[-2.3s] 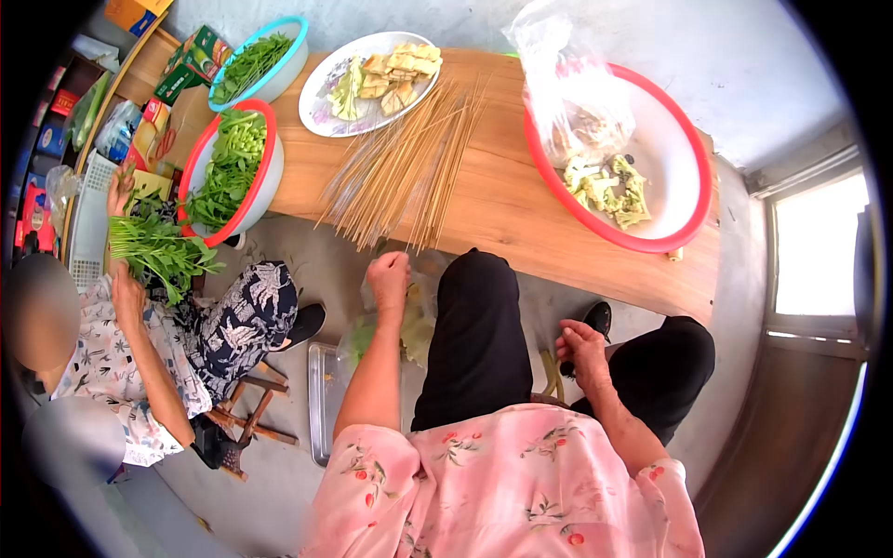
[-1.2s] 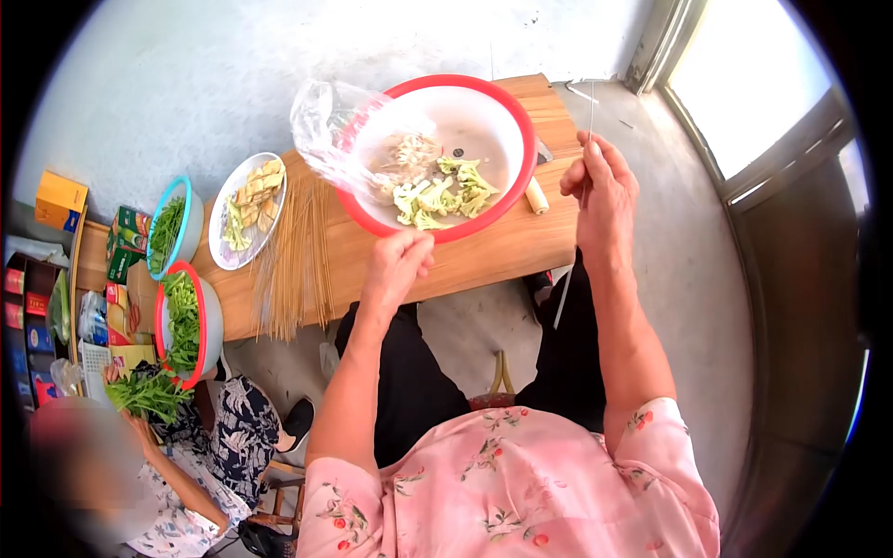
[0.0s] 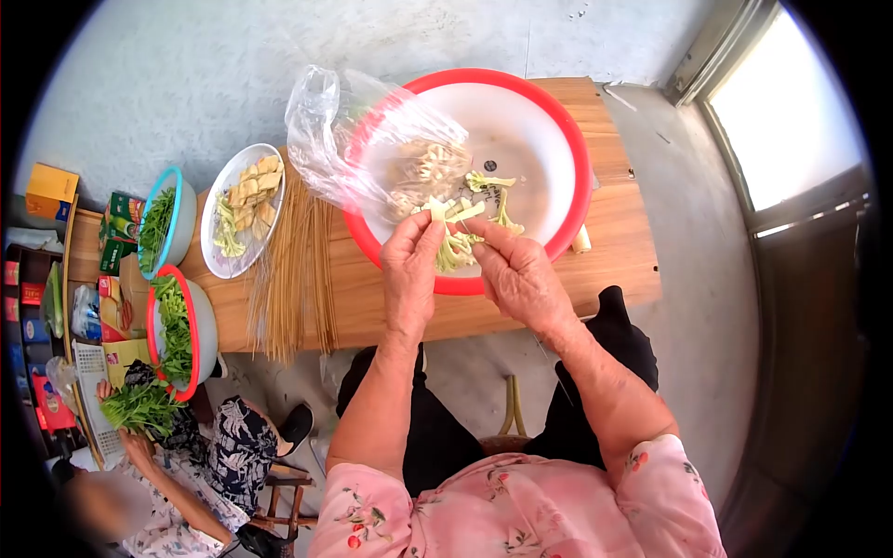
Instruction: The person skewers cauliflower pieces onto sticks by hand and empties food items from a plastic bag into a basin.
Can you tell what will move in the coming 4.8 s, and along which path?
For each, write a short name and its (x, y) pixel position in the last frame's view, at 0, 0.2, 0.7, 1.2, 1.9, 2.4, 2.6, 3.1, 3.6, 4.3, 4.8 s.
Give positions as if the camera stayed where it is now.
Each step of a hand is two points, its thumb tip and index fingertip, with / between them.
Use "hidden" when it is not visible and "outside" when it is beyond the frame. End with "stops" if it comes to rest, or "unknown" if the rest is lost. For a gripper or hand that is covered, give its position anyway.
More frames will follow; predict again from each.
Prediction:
thin bamboo skewer: (491, 255) (476, 262) (476, 262) (479, 261) (487, 269) (523, 280) (551, 261) (557, 257) (511, 262) (499, 268) (498, 269)
pale cauliflower stem piece: (437, 213) (424, 208) (423, 208) (429, 211) (432, 218) (483, 230) (512, 201) (517, 200) (485, 218) (469, 226) (468, 224)
left hand: (440, 223)/(447, 210) (424, 219)/(428, 204) (428, 223)/(430, 209) (433, 227)/(434, 212) (434, 225)/(426, 196) (476, 239)/(480, 211) (424, 210)/(424, 191) (430, 226)/(431, 223) (440, 202)/(439, 188) (446, 205)/(441, 188) (443, 210)/(435, 180)
right hand: (477, 246)/(466, 229) (451, 256)/(442, 225) (452, 248)/(440, 222) (459, 246)/(449, 223) (461, 244)/(445, 227) (484, 229)/(480, 246) (527, 197)/(519, 211) (527, 197)/(518, 211) (487, 230)/(480, 239) (470, 237)/(469, 248) (469, 237)/(467, 246)

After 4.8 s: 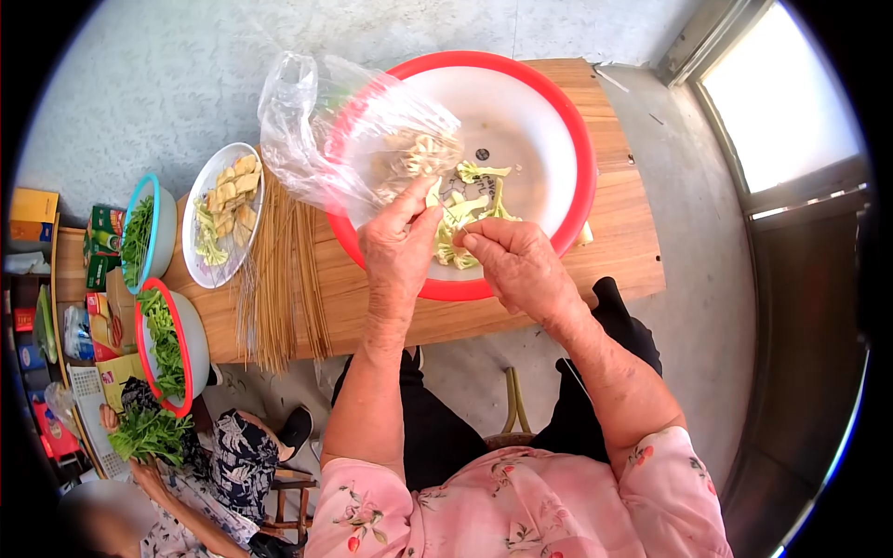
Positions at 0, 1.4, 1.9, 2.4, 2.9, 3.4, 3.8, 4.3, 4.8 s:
thin bamboo skewer: (502, 276) (565, 272) (577, 267) (523, 271) (509, 275) (510, 276) (505, 275) (518, 273) (559, 263)
pale cauliflower stem piece: (467, 227) (507, 191) (522, 191) (477, 219) (468, 225) (468, 225) (462, 224) (471, 215) (502, 188)
pale green cauliflower floret: (434, 194) (500, 179) (515, 177) (468, 208) (460, 214) (461, 212) (456, 213) (469, 204) (499, 176)
pale green cauliflower floret: hidden hidden hidden (442, 193) (440, 195) (444, 196) (444, 197) (462, 194) (501, 165)
left hand: (438, 211)/(428, 177) (473, 249)/(485, 238) (469, 237)/(467, 228) (439, 194)/(432, 181) (436, 199)/(429, 186) (440, 204)/(430, 181) (437, 204)/(429, 183) (443, 203)/(438, 178) (442, 220)/(448, 214)
right hand: (470, 241)/(467, 252) (519, 194)/(500, 208) (537, 188)/(518, 201) (484, 226)/(474, 237) (473, 235)/(468, 246) (473, 235)/(464, 243) (467, 233)/(456, 245) (476, 215)/(462, 230) (518, 184)/(500, 198)

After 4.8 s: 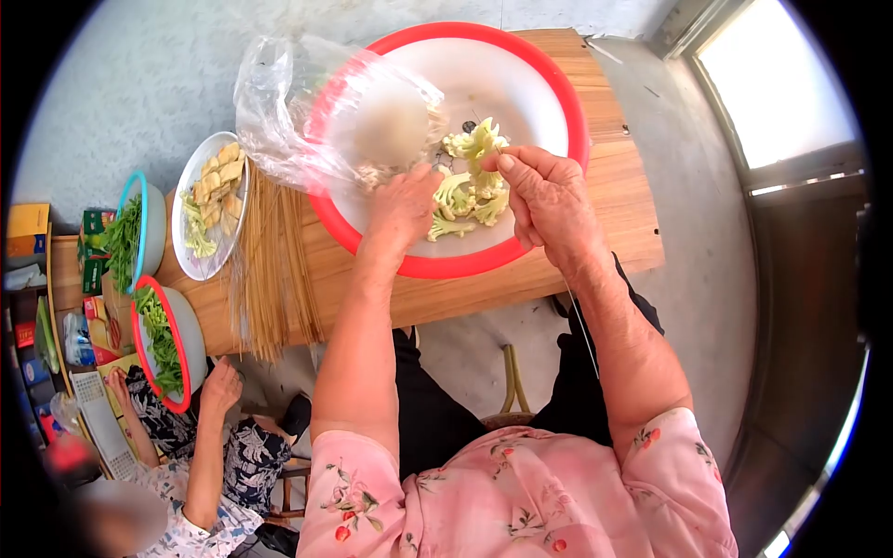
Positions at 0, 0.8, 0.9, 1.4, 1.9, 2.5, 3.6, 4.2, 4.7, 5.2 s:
thin bamboo skewer: (551, 237) (564, 221) (560, 222) (512, 240) (509, 231) (507, 235) (496, 229) (480, 233) stops
pale cauliflower stem piece: (487, 159) (505, 158) (497, 157) (455, 188) (458, 181) (456, 187) (452, 172) (442, 206) (445, 211) (446, 214)
pale green cauliflower floret: (483, 146) (497, 143) (490, 142) (444, 179) (451, 171) (451, 175) (455, 161) (430, 199) (431, 202) (439, 205)
pale green cauliflower floret: (484, 134) (494, 128) (487, 129) (433, 172) (445, 162) (447, 166) (458, 151) (422, 191) (421, 190) (425, 196)
long-stemmed cauliflower floret: hidden (431, 157) (416, 146) (408, 140) (423, 151) (422, 155) (438, 158) (411, 202) (406, 206) (413, 211)
left hand: (429, 195)/(435, 190) (432, 175)/(428, 165) (416, 156)/(413, 139) (409, 159)/(403, 135) (423, 168)/(414, 139) (421, 173)/(415, 133) (416, 164)/(419, 143) (399, 178)/(404, 179) (389, 172)/(397, 173) (403, 177)/(409, 179)
right hand: (504, 154)/(485, 170) (529, 142)/(505, 162) (523, 144)/(500, 166) (465, 189)/(451, 206) (466, 185)/(452, 202) (465, 190)/(451, 207) (454, 191)/(441, 199) (438, 220)/(448, 200) (442, 224)/(453, 193) (437, 224)/(445, 194)

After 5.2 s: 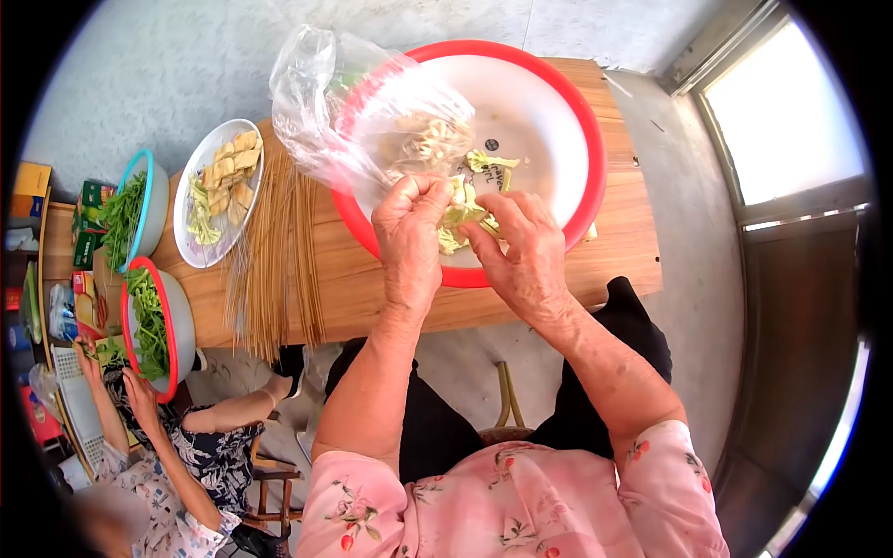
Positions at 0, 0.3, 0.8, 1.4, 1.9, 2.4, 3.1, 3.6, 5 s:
thin bamboo skewer: (508, 248) (514, 250) (507, 248) (506, 249) (509, 251) (503, 242) (534, 204) (576, 179) (588, 162)
pale cauliflower stem piece: (481, 223) (481, 225) (481, 227) hidden hidden (478, 227) (510, 210) (553, 176) (567, 157)
pale green cauliflower floret: (476, 213) (487, 215) (470, 218) (468, 221) (467, 219) (465, 217) (499, 197) (543, 162) (560, 142)
pale green cauliflower floret: (463, 204) (473, 195) (462, 207) (460, 211) (461, 218) (453, 208) (490, 184) (536, 148) (554, 129)
long-stemmed cauliflower floret: (451, 216) (449, 218) (447, 222) (446, 225) (450, 228) (436, 206) (473, 181) (523, 145) (544, 122)
left hand: (445, 183)/(449, 185) (461, 191)/(465, 195) (436, 181)/(441, 181) (437, 183)/(442, 184) (447, 187)/(452, 189) (414, 173)/(413, 166) (402, 159)/(399, 154) (446, 232)/(450, 232) (411, 193)/(409, 189)
right hand: (472, 231)/(484, 204) (471, 224)/(482, 199) (473, 241)/(488, 208) (473, 240)/(485, 218) (466, 234)/(479, 212) (496, 237)/(499, 230) (529, 203)/(528, 201) (577, 174)/(570, 178) (590, 158)/(580, 160)

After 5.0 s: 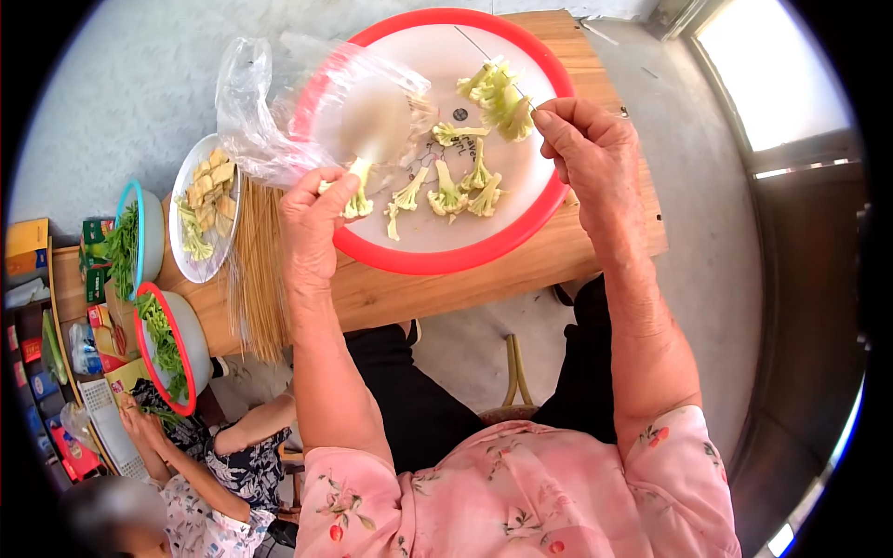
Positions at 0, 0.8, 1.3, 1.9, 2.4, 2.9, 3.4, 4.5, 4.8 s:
thin bamboo skewer: (544, 121) (482, 188) (479, 188) (477, 188) (478, 189) (480, 189) (478, 192) (472, 210) (487, 180)
pale cauliflower stem piece: (518, 119) (438, 189) (438, 190) (437, 192) (436, 192) (439, 193) (437, 199) (428, 193) (453, 164)
pale green cauliflower floret: (507, 103) (427, 181) (426, 183) (425, 185) (425, 185) (427, 186) (426, 192) (419, 182) (445, 150)
pale green cauliflower floret: (497, 89) (415, 174) (415, 174) (413, 176) (413, 176) (416, 177) (414, 183) (413, 171) (438, 139)
long-stemmed cauliflower floret: (483, 84) (402, 168) (402, 168) (401, 172) (400, 172) (403, 173) (401, 182) (402, 167) (424, 136)
branched cauliflower floret: (356, 188) (376, 183) (371, 181) (370, 182) (370, 182) (372, 182) (371, 182) (388, 166) (406, 135)
left hand: (361, 186)/(362, 181) (369, 165)/(361, 153) (366, 166)/(352, 144) (366, 169)/(352, 142) (365, 167)/(352, 144) (365, 167)/(353, 143) (360, 165)/(350, 152) (374, 167)/(367, 141) (354, 189)/(367, 166)
right hand: (544, 116)/(536, 120) (460, 182)/(459, 179) (460, 185)/(459, 182) (459, 187)/(458, 184) (459, 190)/(458, 184) (460, 189)/(458, 184) (459, 194)/(458, 190) (440, 193)/(433, 196) (471, 164)/(463, 171)

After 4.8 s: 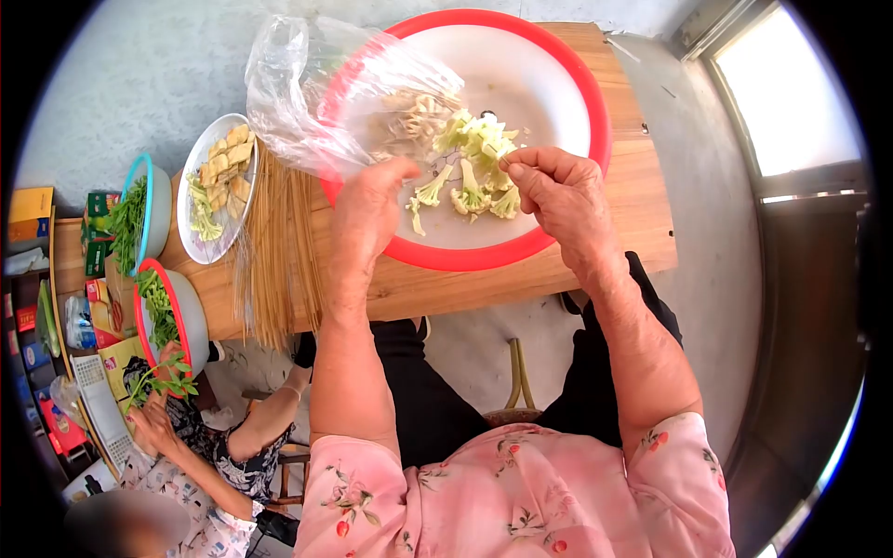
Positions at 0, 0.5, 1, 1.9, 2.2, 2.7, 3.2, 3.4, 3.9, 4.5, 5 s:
thin bamboo skewer: (529, 186) (546, 174) (566, 162) (521, 198) (520, 199) (520, 199) (516, 204) (507, 206) (516, 196) (534, 207) (482, 194)
pale cauliflower stem piece: (497, 166) (509, 155) (525, 143) (478, 189) (478, 190) (476, 191) (473, 193) (468, 195) (472, 175) (525, 136) (427, 159)
pale green cauliflower floret: (490, 152) (502, 142) (514, 129) (467, 179) (466, 179) (465, 181) (463, 183) (460, 183) (464, 160) (523, 121) (419, 139)
pale green cauliflower floret: (484, 139) (496, 130) (504, 117) (457, 167) (456, 168) (457, 169) (455, 171) (453, 171) (457, 146) (521, 109) (414, 119)
long-stemmed cauliflower floret: (470, 135) (484, 127) (490, 113) (446, 163) (445, 164) (444, 165) (444, 167) (443, 165) (443, 136) (517, 97) (404, 105)
branched cauliflower floret: (452, 133) (463, 122) (474, 105) (427, 167) (427, 166) (426, 166) (426, 169) (429, 164) (427, 128) (513, 86) (396, 89)
small cauliflower piece: hidden hidden hidden (404, 133) (404, 136) (404, 136) (408, 136) (417, 141) (414, 108) (508, 77) (392, 71)
left hand: (386, 181)/(402, 158) (411, 215)/(426, 217) (408, 219)/(417, 222) (406, 147)/(403, 140) (405, 147)/(402, 141) (405, 149)/(399, 133) (408, 150)/(403, 131) (416, 152)/(410, 129) (394, 145)/(381, 121) (529, 255)/(535, 250) (370, 296)/(387, 283)
right hand: (515, 169)/(505, 175) (528, 157)/(517, 157) (551, 140)/(537, 145) (505, 187)/(498, 183) (502, 185)/(493, 179) (498, 186)/(491, 183) (496, 192)/(489, 191) (490, 190)/(481, 190) (498, 174)/(487, 181) (537, 141)/(527, 133) (496, 169)/(475, 163)

